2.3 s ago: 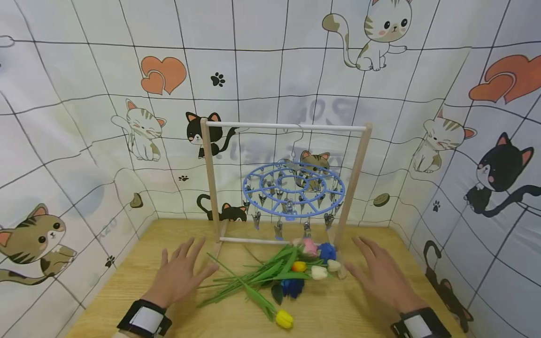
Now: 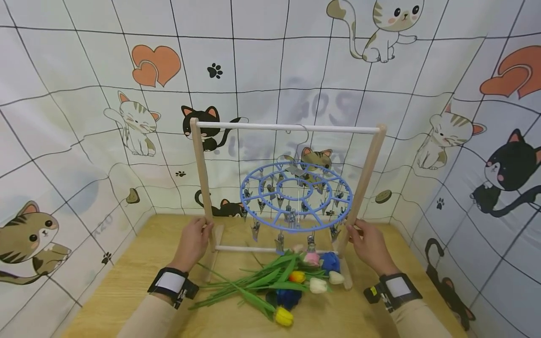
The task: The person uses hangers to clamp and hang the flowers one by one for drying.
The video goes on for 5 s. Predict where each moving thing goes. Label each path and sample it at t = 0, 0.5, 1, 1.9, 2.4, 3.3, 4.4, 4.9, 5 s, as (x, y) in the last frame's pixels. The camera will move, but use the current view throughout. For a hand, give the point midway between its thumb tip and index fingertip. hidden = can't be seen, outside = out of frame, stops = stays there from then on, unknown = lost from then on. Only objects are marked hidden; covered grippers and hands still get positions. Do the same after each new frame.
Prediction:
round blue clip hanger: (296, 193) (298, 198) (297, 205) stops
yellow tulip: (249, 296) (249, 296) (249, 296) (249, 296) (249, 296) (260, 299) (286, 274) (288, 270) (290, 270)
left hand: (215, 226) (213, 232) (212, 235) (211, 248) (222, 288) (227, 279) (251, 258) (244, 240) (248, 246)
right hand: (351, 227) (353, 232) (355, 235) (357, 233) (361, 246) (326, 275) (263, 282) (278, 278) (280, 277)

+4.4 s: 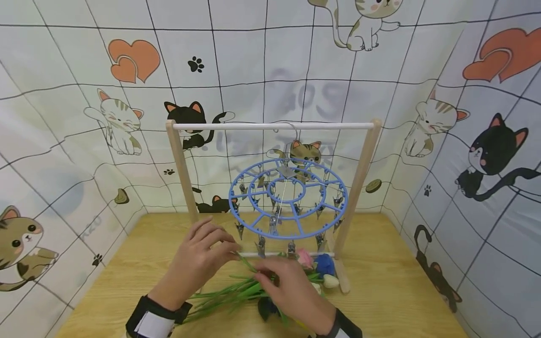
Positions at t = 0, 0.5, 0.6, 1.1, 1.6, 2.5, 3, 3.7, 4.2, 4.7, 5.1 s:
yellow tulip: (256, 272) (263, 265) (265, 265) (275, 267) (274, 262) (274, 260) (270, 259) (270, 258) (271, 258) (272, 259) (237, 246)
left hand: (241, 254) (233, 236) (238, 242) (261, 244) (267, 245) (264, 241) (265, 243) (271, 244) (272, 245) (270, 248) (265, 244)
right hand: (253, 276) (268, 272) (269, 271) (277, 259) (282, 256) (285, 255) (279, 257) (278, 256) (281, 257) (283, 261) (284, 267)

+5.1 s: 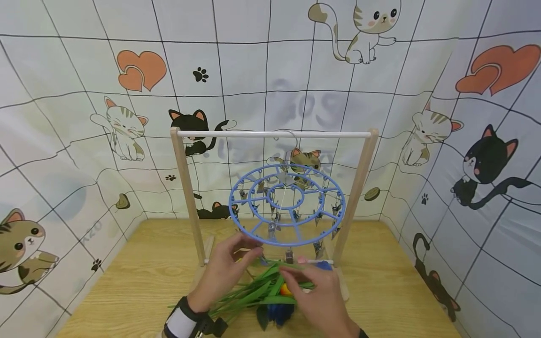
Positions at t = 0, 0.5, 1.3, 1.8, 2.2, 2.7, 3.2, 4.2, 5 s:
white tulip: (267, 300) (267, 300) (267, 300) (267, 300) (253, 300) (253, 303) (255, 305) (272, 286) (275, 276)
left hand: (265, 249) (258, 242) (248, 234) (239, 237) (233, 245) (233, 260) (243, 274) (243, 280) (244, 269)
right hand: (284, 272) (280, 281) (266, 291) (262, 298) (262, 303) (266, 307) (269, 308) (290, 283) (281, 285)

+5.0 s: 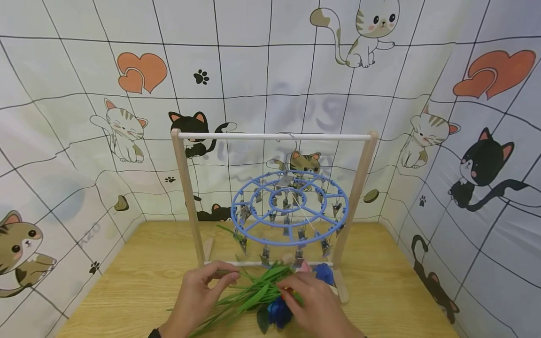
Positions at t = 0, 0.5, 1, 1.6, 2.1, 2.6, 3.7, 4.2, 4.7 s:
white tulip: (272, 288) (267, 280) (269, 271) (275, 265) (284, 278) (281, 279) (278, 271) (275, 267) (272, 266)
left hand: (242, 275) (258, 278) (258, 265) (258, 250) (264, 247) (266, 252) stops
right hand: (280, 292) (272, 283) (274, 279) (281, 270) (285, 265) stops

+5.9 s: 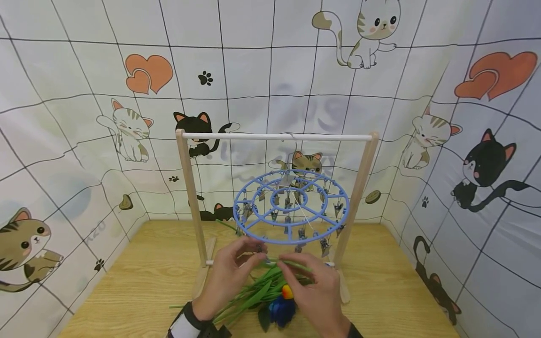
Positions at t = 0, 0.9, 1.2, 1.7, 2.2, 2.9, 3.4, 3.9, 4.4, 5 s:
white tulip: (272, 263) (258, 216) stops
pink rose: (305, 271) (305, 271) (305, 271) (305, 271) (305, 271) (305, 271) (305, 271) (301, 270) (310, 266) (335, 281)
left hand: (269, 251) (258, 246) (255, 241) (252, 237) (249, 232) (234, 254) (238, 305) (237, 302) (240, 294) (257, 293)
right hand: (283, 264) (287, 278) (288, 279) (290, 283) (287, 289) (276, 290) (263, 295) (260, 297) (265, 289) (265, 291)

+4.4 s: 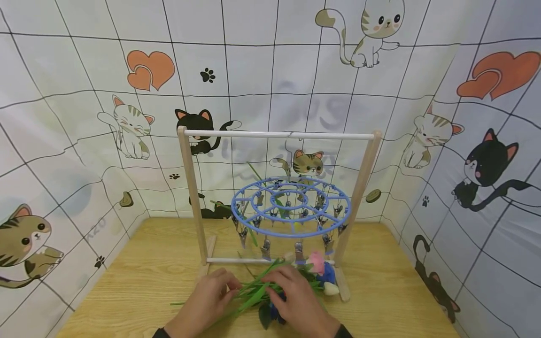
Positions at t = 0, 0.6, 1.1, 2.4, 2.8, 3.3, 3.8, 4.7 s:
pink rose: (314, 264) (337, 279) (346, 291) (369, 291) (370, 289) (376, 291) (343, 295) (273, 302)
left hand: (242, 292) (259, 291) (263, 286) (264, 239) (264, 240) (266, 242) (270, 248) (273, 250)
right hand: (266, 287) (266, 289) (273, 288) (306, 284) (311, 280) (320, 276) (311, 269) (298, 261)

